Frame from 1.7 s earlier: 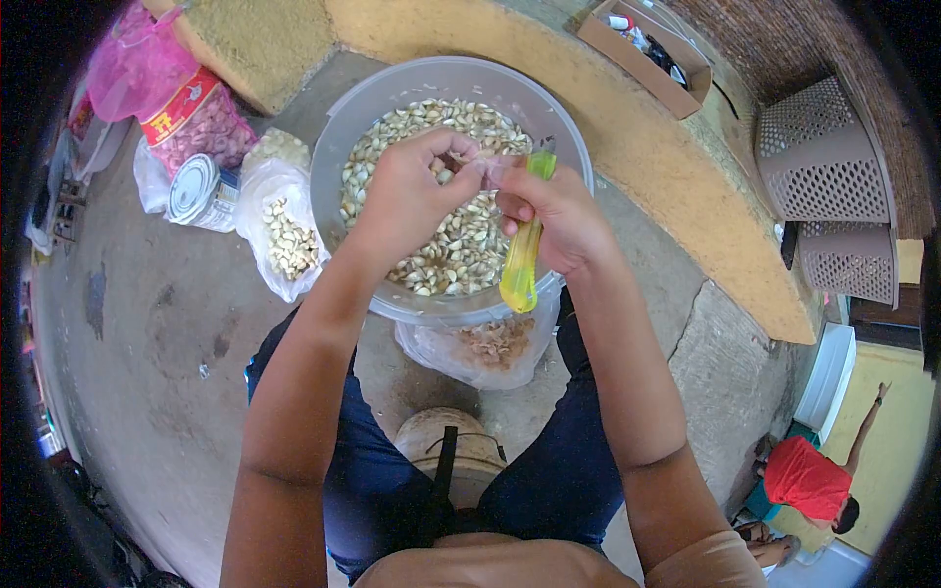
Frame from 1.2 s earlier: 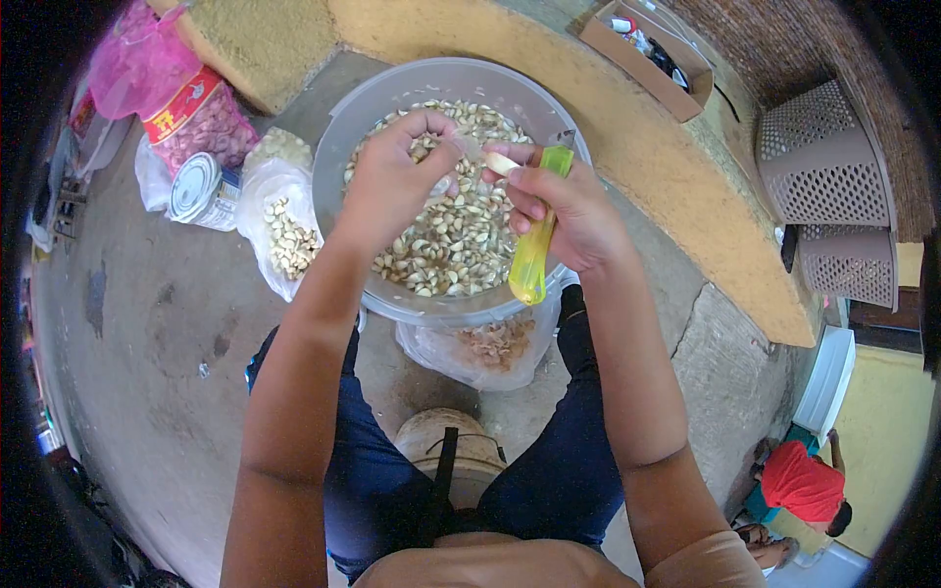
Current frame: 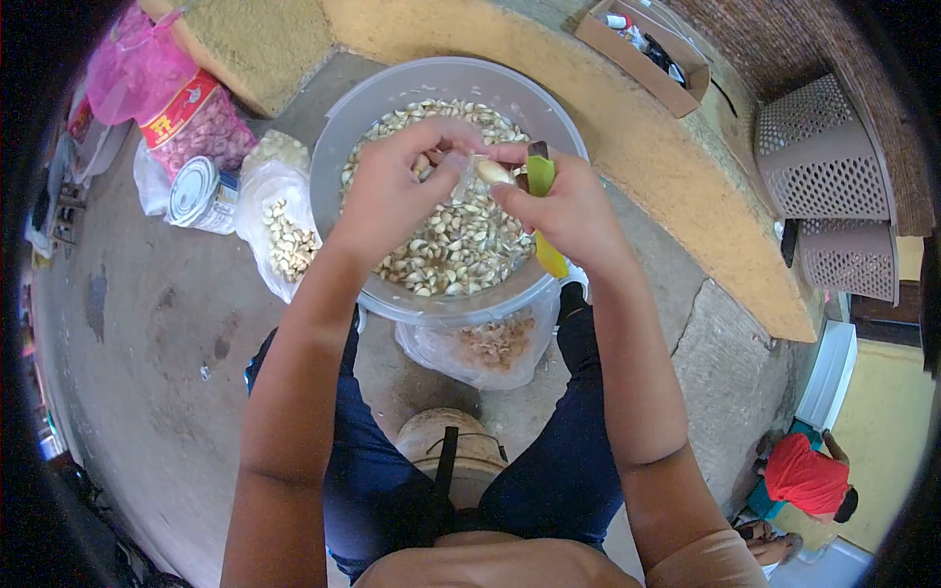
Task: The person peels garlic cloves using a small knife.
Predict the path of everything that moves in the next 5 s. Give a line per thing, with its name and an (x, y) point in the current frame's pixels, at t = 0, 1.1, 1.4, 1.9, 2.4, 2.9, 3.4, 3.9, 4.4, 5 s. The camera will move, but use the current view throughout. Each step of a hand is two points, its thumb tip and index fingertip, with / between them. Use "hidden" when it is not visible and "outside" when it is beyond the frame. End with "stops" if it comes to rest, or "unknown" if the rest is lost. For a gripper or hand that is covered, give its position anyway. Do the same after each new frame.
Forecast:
small knife with yellow-green handle: (543, 203) (519, 172) (525, 170) (540, 205) (558, 204) (558, 210) (512, 201) (521, 190) (534, 176) (539, 188)
garlic clove: (493, 171) (488, 175) (486, 171) (498, 155) (526, 139) (514, 159) (493, 202) hidden hidden hidden
handful of garlic cloves: (426, 165) (445, 173) (435, 164) hidden hidden hidden hidden hidden hidden (472, 231)
left hand: (459, 160)/(472, 145) (477, 177)/(468, 170) (470, 160)/(461, 158) (435, 134)/(433, 135) (489, 248)/(489, 244) (497, 346)/(507, 330) (500, 357)/(502, 351) (526, 373)/(544, 350) (520, 281)/(518, 285) (484, 133)/(512, 163)
right hand: (499, 194)/(489, 165) (487, 194)/(491, 166) (483, 191)/(487, 161) (485, 178)/(479, 150) (512, 160)/(508, 135) (505, 181)/(499, 157) (491, 221)/(503, 211) (358, 245)/(375, 238) (497, 185)/(501, 182) (498, 205)/(500, 189)

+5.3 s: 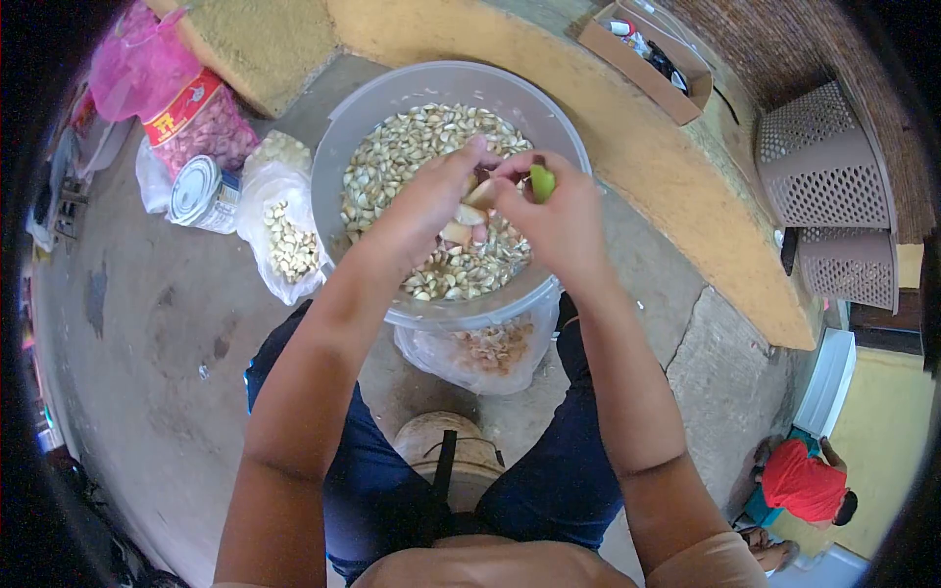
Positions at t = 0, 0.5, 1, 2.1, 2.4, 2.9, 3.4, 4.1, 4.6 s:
small knife with yellow-green handle: (541, 181) (546, 176) (549, 178) (546, 195) (539, 185) (563, 228) (546, 235) (518, 199) (508, 194)
garlic clove: (479, 193) (496, 174) (493, 191) (490, 194) (490, 179) (475, 174) (485, 192) (482, 200) (491, 180)
handful of garlic cloves: (463, 223) (467, 181) (463, 196) (457, 195) (444, 204) (421, 220) (431, 226) (437, 228) (447, 223)
left hand: (481, 137)/(504, 176) (497, 183)/(494, 181) (495, 203)/(497, 194) (494, 206)/(501, 191) (489, 192)/(492, 180) (476, 177)/(479, 192) (489, 179)/(484, 213) (482, 177)/(483, 216) (487, 164)/(494, 193)
right hand: (499, 189)/(505, 179) (516, 185)/(529, 170) (510, 196)/(526, 197) (511, 209)/(519, 203) (512, 192)/(516, 188) (527, 183)/(528, 186) (512, 209)/(521, 211) (486, 211)/(513, 213) (483, 202)/(515, 199)

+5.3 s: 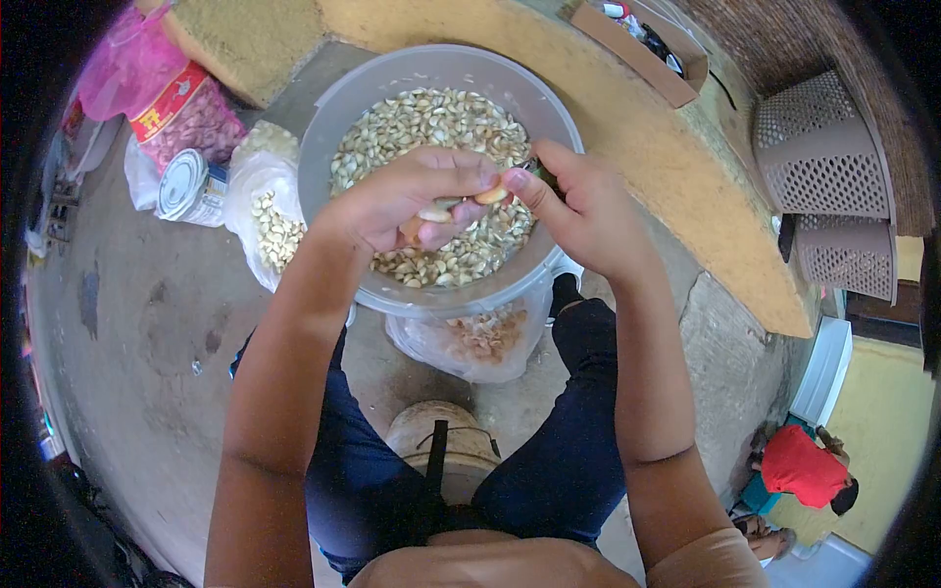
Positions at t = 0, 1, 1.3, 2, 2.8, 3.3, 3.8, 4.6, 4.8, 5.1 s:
small knife with yellow-green handle: (538, 173) (554, 186) (525, 166) (551, 204) (543, 220) (538, 154) stops
garlic clove: (493, 193) (499, 132) (493, 152) (478, 132) (486, 126) stops
handful of garlic cloves: (428, 218) (448, 199) (454, 202) (432, 179) (437, 190) (440, 192) (442, 193) (445, 184) stops
left hand: (494, 172)/(494, 201) (489, 131)/(501, 140) (490, 137)/(499, 153) (457, 118)/(491, 128) (478, 127)/(490, 118) (483, 136)/(490, 128) stops
right hand: (508, 181)/(533, 184) (497, 158)/(521, 167) (493, 171)/(513, 165) (504, 142)/(508, 141) (502, 143)/(513, 172) (499, 139)/(522, 159) stops

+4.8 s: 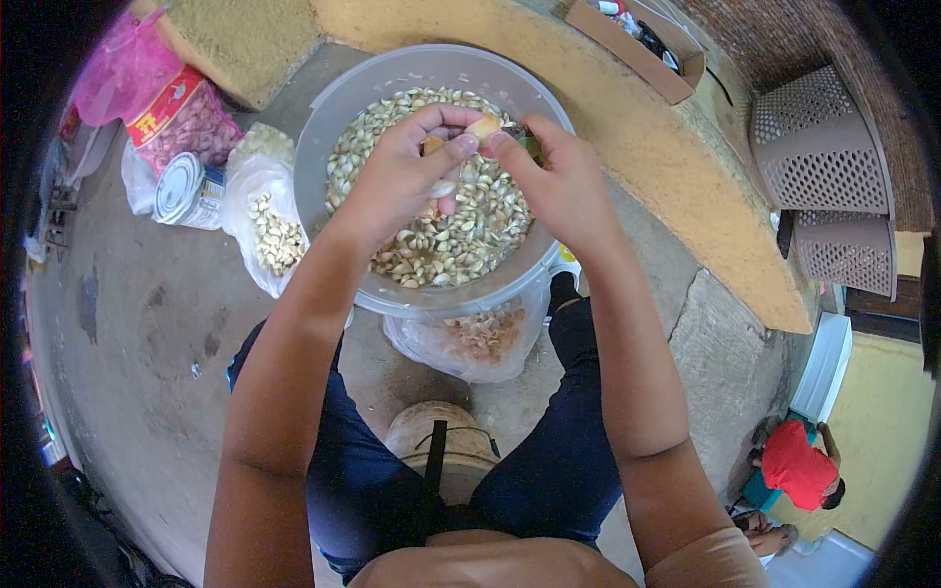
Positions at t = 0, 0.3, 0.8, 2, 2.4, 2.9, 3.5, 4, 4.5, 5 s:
small knife with yellow-green handle: (531, 147) (530, 147) (510, 148) (528, 143) (520, 145) (508, 144) (556, 203) (554, 211) (546, 200) (522, 207)
garlic clove: (484, 126) (484, 127) (482, 128) (484, 133) (482, 133) (481, 126) (490, 135) (488, 152) (489, 142) (482, 140)
handful of garlic cloves: (440, 187) (441, 188) (443, 172) (442, 157) stops
left hand: (479, 137)/(483, 131) (480, 140)/(484, 132) (468, 146)/(475, 133) (481, 147)/(482, 134) (481, 148)/(477, 136) (463, 155)/(467, 128) (481, 144)/(477, 132) (487, 170)/(475, 167) (488, 157)/(482, 131) (483, 157)/(477, 142)
right hand: (491, 140)/(517, 153) (490, 139)/(518, 157) (483, 149)/(503, 160) (492, 135)/(514, 154) (485, 138)/(517, 157) (479, 140)/(502, 153) (515, 127)/(503, 132) (498, 150)/(497, 148) (500, 140)/(503, 140) (492, 136)/(488, 138)

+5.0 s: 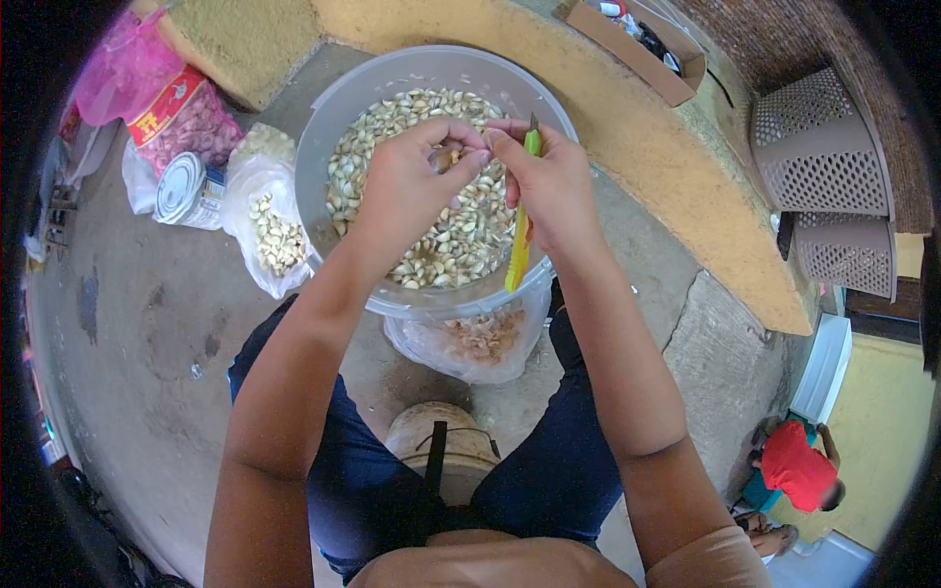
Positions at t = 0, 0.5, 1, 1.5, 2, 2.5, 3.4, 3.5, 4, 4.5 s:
small knife with yellow-green handle: (523, 209) (518, 217) (534, 214) (538, 208) (534, 204) (517, 214) (529, 229) (524, 229) (535, 237) (613, 312)
garlic clove: (484, 143) (486, 137) (500, 126) (494, 133) (490, 147) (477, 153) hidden hidden hidden hidden
handful of garlic cloves: (443, 159) (438, 155) (436, 162) (442, 170) (443, 172) (438, 157) (421, 175) (426, 181) (410, 185) (423, 173)
left hand: (484, 159)/(479, 145) (483, 156)/(474, 146) (467, 131)/(463, 135) (475, 144)/(475, 140) (478, 160)/(478, 160) (480, 152)/(471, 162) (437, 132)/(441, 140) (447, 137)/(453, 145) (441, 141)/(443, 145) (466, 171)/(460, 176)
right hand: (494, 138)/(490, 140) (492, 138)/(488, 138) (518, 123)/(507, 117) (506, 137)/(493, 126) (498, 146)/(487, 132) (486, 147)/(478, 146) (488, 151)/(472, 161) (482, 153)/(468, 162) (479, 175)/(468, 179) (514, 314)/(514, 312)

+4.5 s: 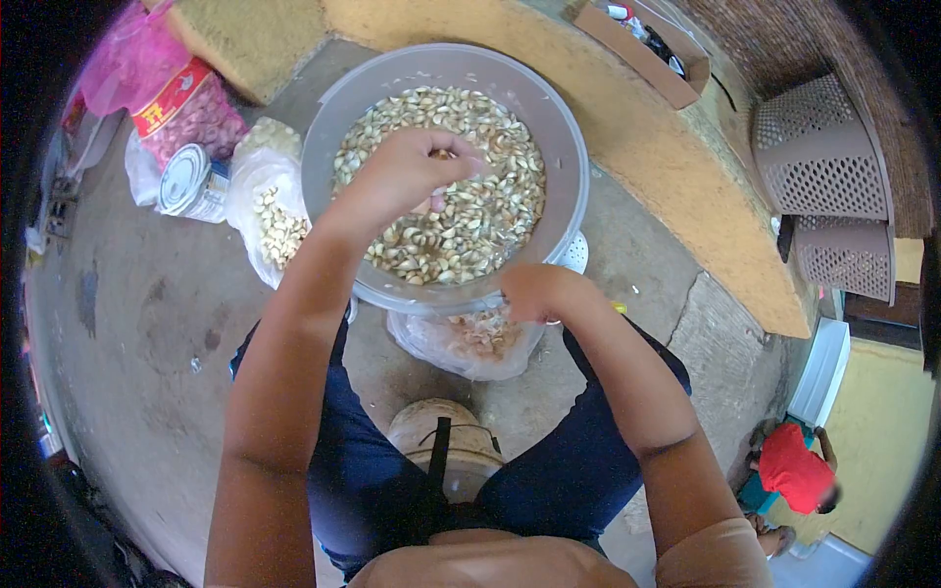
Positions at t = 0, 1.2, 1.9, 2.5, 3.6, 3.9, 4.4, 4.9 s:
small knife with yellow-green handle: (619, 307) (622, 307) (591, 297) (604, 298) (562, 163) (551, 176) (541, 176) (555, 196)
handful of garlic cloves: (438, 165) (457, 186) (453, 186) (464, 192) (443, 179) (439, 193) (451, 198) (453, 144)
left hand: (481, 164)/(474, 169) (482, 134)/(497, 166) (466, 130)/(493, 163) (482, 135)/(504, 170) (484, 132)/(484, 153) (491, 148)/(492, 166) (487, 155)/(483, 163) (498, 148)/(486, 153)
right hand: (522, 308)/(521, 307) (518, 303)/(522, 300) (512, 299)/(512, 299) (514, 302)/(517, 298) (513, 158)/(516, 145) (512, 164)/(511, 152) (500, 167)/(505, 148) (505, 154)/(510, 150)

